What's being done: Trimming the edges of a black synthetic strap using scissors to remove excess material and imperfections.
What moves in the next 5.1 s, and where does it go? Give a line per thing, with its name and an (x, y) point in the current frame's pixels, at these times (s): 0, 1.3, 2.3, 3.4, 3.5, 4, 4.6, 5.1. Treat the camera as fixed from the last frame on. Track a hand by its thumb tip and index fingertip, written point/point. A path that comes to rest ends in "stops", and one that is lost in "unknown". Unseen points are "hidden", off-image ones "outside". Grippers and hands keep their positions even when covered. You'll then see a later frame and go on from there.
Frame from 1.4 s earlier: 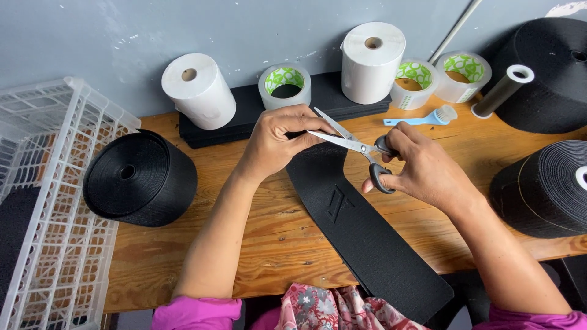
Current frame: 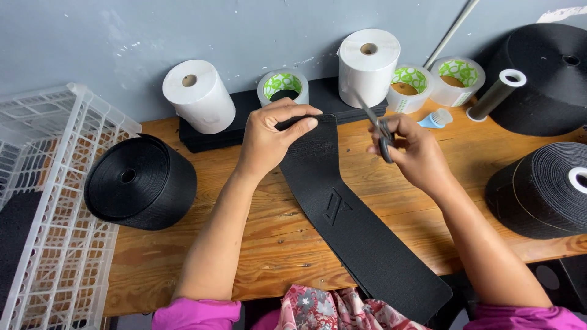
black-handled scissors: (379, 126) (358, 84) (369, 86) (369, 88) (368, 87) (373, 87) (419, 61) (427, 55)
left hand: (317, 118)/(320, 110) (318, 120)/(318, 112) (321, 119)/(319, 113) (320, 117)/(321, 114) (320, 118)/(321, 114) (321, 119)/(323, 112) (316, 109)/(311, 98) (317, 108)/(312, 104)
right hand: (363, 146)/(376, 139) (331, 113)/(332, 116) (332, 114)/(335, 114) (328, 115)/(330, 115) (328, 115)/(330, 115) (329, 115)/(330, 115) (363, 88)/(366, 89) (367, 84)/(370, 84)

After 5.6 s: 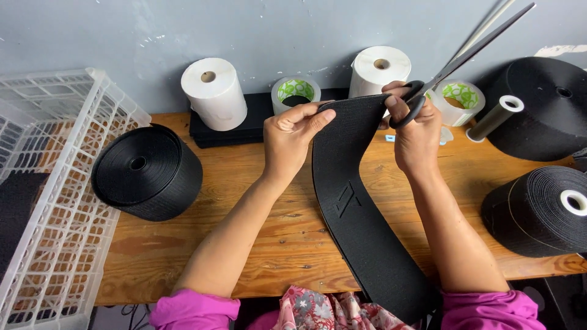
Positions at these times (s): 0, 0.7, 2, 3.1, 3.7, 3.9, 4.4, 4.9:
black-handled scissors: (444, 73) (434, 90) (424, 95) (404, 112) (409, 103) (385, 121) (374, 162) (367, 164)
black strap with embossed logo: (354, 216) (358, 215) (367, 214) (365, 216) (352, 221) (347, 219) (351, 222) (353, 221)
left hand: (328, 114)/(325, 112) (319, 107)/(319, 111) (318, 107)/(319, 104) (344, 126)/(340, 112) (340, 128)/(342, 122) (335, 131)/(339, 123) (341, 147)/(345, 141) (339, 151)/(344, 145)
right hand: (384, 96)/(385, 97) (377, 103)/(381, 103) (373, 108)/(376, 109) (354, 122)/(358, 119) (353, 128)/(359, 122) (356, 149)/(367, 142) (366, 190)/(389, 169) (366, 187)/(387, 169)

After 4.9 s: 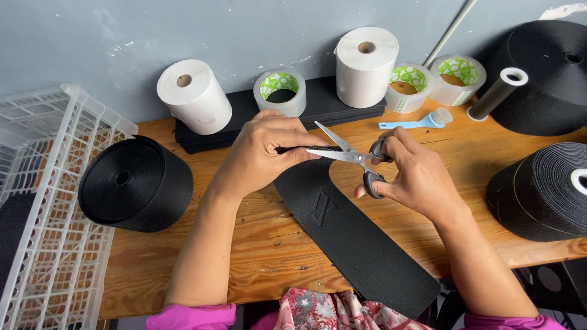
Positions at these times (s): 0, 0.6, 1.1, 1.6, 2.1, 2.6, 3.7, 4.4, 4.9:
black strap with embossed logo: (340, 226) (340, 227) (340, 227) (341, 227) (340, 227) (340, 228) (329, 232) stops
right hand: (359, 184)/(379, 163) (358, 188)/(379, 164) (357, 187)/(378, 163) (358, 186)/(378, 164) (359, 187)/(379, 165) (364, 187)/(380, 166) (357, 194)/(378, 169) (357, 195)/(380, 172) (363, 195)/(387, 175)

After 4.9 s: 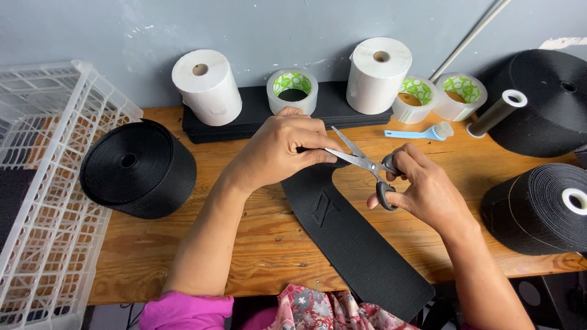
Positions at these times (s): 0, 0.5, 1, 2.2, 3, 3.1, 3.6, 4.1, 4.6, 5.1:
black-handled scissors: (372, 167) (373, 169) (404, 158) (396, 97) (406, 101) (406, 101) (407, 101) (406, 103) (401, 106) (445, 83)
black strap with embossed logo: (339, 228) (338, 229) (337, 230) (348, 225) (349, 225) (350, 225) (352, 224) (352, 225) (351, 225) (345, 217)
left hand: (339, 159)/(346, 150) (339, 159)/(343, 152) (336, 157)/(342, 148) (334, 133)/(326, 125) (337, 132)/(335, 124) (337, 132)/(334, 125) (340, 134)/(330, 126) (340, 134)/(330, 130) (341, 135)/(334, 129) (324, 122)/(321, 123)
right hand: (369, 198)/(393, 180) (368, 200)/(392, 182) (383, 183)/(398, 174) (342, 133)/(346, 128) (342, 128)/(348, 124) (343, 128)/(348, 124) (345, 127)/(350, 125) (346, 127)/(350, 126) (343, 129)/(350, 124) (380, 105)/(384, 102)

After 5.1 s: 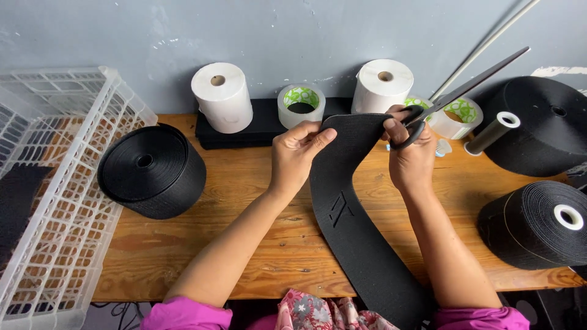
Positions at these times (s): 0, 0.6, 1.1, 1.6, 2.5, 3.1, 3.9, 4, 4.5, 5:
black-handled scissors: (443, 102) (443, 104) (444, 104) (442, 104) (411, 112) (363, 115) (374, 115) (380, 121) (414, 173) (402, 181)
black strap with embossed logo: (349, 223) (349, 223) (349, 223) (351, 224) (345, 227) (343, 234) (342, 232) (343, 232) (350, 236) (351, 236)
left hand: (332, 132)/(329, 133) (332, 133)/(332, 128) (333, 135)/(331, 134) (331, 136)/(329, 138) (337, 134)/(337, 134) (341, 135)/(341, 134) (346, 140)/(344, 137) (351, 144)/(347, 140) (366, 168)/(368, 161) (367, 175)/(373, 167)
right hand: (384, 119)/(388, 117) (384, 121)/(388, 118) (384, 122)/(388, 119) (383, 122)/(387, 121) (380, 116)/(388, 107) (343, 130)/(345, 125) (360, 138)/(375, 125) (383, 148)/(400, 135) (425, 212)/(439, 179) (418, 219)/(425, 188)

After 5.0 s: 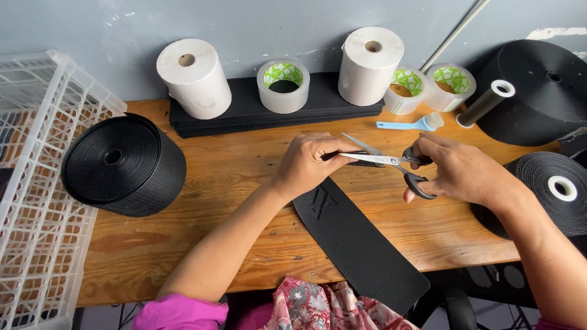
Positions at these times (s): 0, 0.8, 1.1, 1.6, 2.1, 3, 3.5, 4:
black-handled scissors: (393, 160) (387, 162) (386, 163) (387, 163) (389, 166) (395, 169) (399, 172) (407, 169)
left hand: (355, 158)/(361, 149) (356, 163)/(361, 154) (357, 163)/(360, 156) (357, 164)/(359, 158) (358, 167)/(360, 159) (364, 175)/(344, 96) (364, 178)/(346, 97) (364, 178)/(341, 96)
right hand: (409, 199)/(416, 166) (399, 197)/(412, 164) (399, 198)/(416, 164) (394, 198)/(416, 167) (395, 202)/(421, 166) (404, 202)/(428, 171) (409, 203)/(433, 172) (425, 194)/(447, 174)

